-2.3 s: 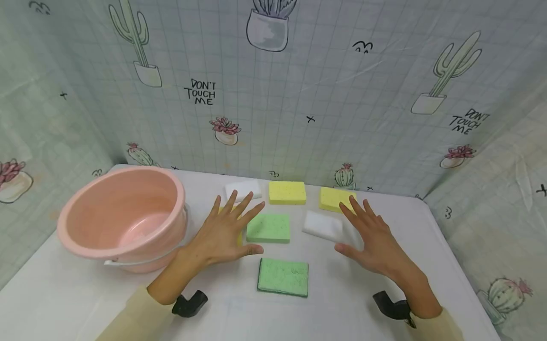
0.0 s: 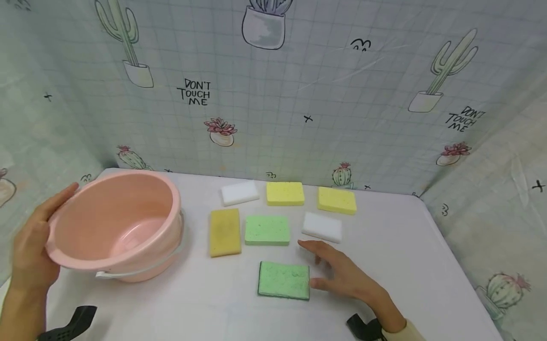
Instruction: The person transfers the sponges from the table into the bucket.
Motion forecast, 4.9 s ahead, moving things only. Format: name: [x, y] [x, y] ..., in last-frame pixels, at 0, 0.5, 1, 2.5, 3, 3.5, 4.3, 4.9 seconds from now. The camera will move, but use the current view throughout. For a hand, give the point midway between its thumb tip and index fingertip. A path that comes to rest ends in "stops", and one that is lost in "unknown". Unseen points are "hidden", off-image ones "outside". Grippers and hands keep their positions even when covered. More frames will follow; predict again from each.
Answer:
green sponge with dark scouring pad: [284, 280] [284, 280] [284, 281] [263, 248] [235, 233] [196, 215] [121, 228] [114, 237]
left hand: [64, 204] [70, 216] stops
right hand: [302, 264] [297, 282] [296, 283] [278, 251] [253, 235] [217, 218] [141, 221] [133, 232]

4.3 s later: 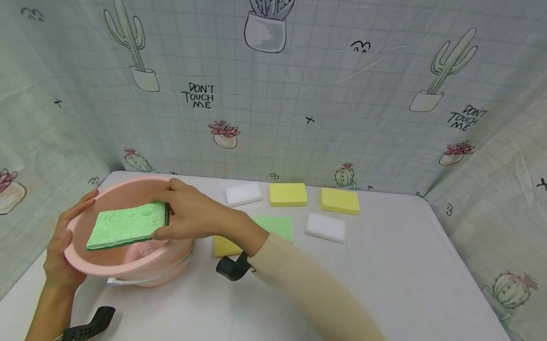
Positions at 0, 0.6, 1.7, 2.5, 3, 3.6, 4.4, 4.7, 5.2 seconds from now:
green sponge with dark scouring pad: [128, 226] [122, 235] [135, 243] [136, 248] [139, 253] [152, 246] stops
light green sponge: [273, 228] [273, 228] [273, 228] [273, 228] [273, 228] [273, 228] [273, 228] [273, 228] [262, 230]
right hand: [148, 221] [140, 231] [139, 238] [131, 240] [138, 244] [127, 223] [240, 214] [263, 222] [274, 230]

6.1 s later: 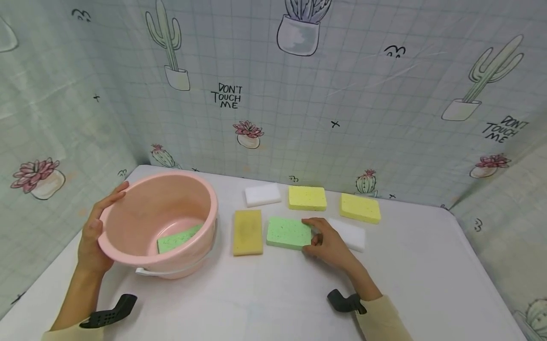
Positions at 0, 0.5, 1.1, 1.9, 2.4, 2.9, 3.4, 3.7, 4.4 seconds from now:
light green sponge: [289, 233] [292, 227] [285, 213] [240, 185] [203, 184] [184, 195] [166, 199] [163, 204] [157, 214]
right hand: [301, 235] [305, 229] [299, 216] [256, 189] [223, 185] [201, 193] [183, 195] [175, 200] [165, 210]

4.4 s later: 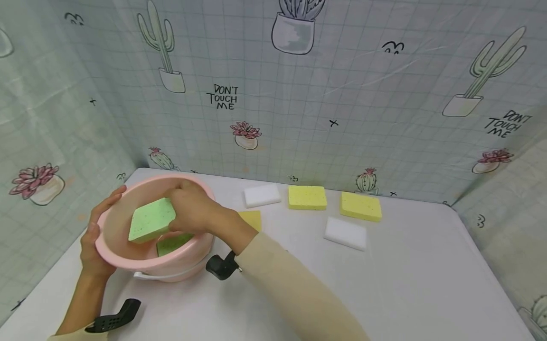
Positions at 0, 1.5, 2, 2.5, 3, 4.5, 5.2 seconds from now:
light green sponge: [153, 220] [173, 236] stops
dark yellow sponge: [250, 222] [250, 222] [250, 222] [250, 222] [250, 222] [244, 245] [240, 253]
right hand: [162, 214] [193, 193] [225, 191] [245, 200] [256, 213] [258, 219] [263, 224]

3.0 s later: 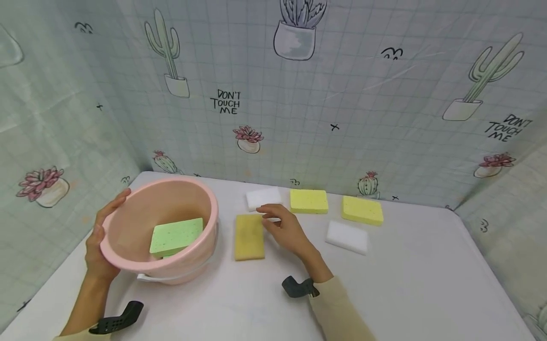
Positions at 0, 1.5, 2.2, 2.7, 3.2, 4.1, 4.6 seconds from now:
dark yellow sponge: [250, 237] [246, 244] [242, 252] [244, 256] [244, 257] [246, 257] [247, 245]
right hand: [258, 216] [260, 222] [265, 226] [263, 233] [261, 245] [264, 249] [267, 241]

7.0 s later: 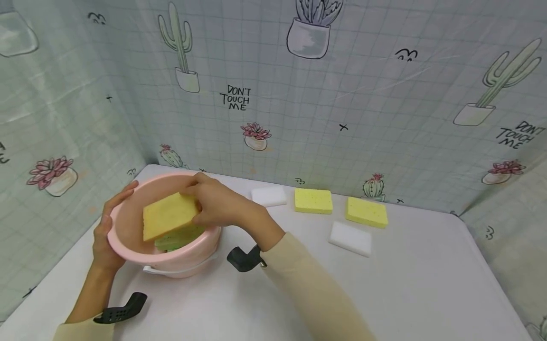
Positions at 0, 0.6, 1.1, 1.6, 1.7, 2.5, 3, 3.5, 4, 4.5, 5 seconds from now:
dark yellow sponge: [171, 217] [172, 222] [173, 223] [180, 230] stops
right hand: [184, 206] [177, 212] [180, 214] [182, 205] [184, 203] [223, 191] [247, 197] [281, 209] [313, 205] [318, 208] [317, 209]

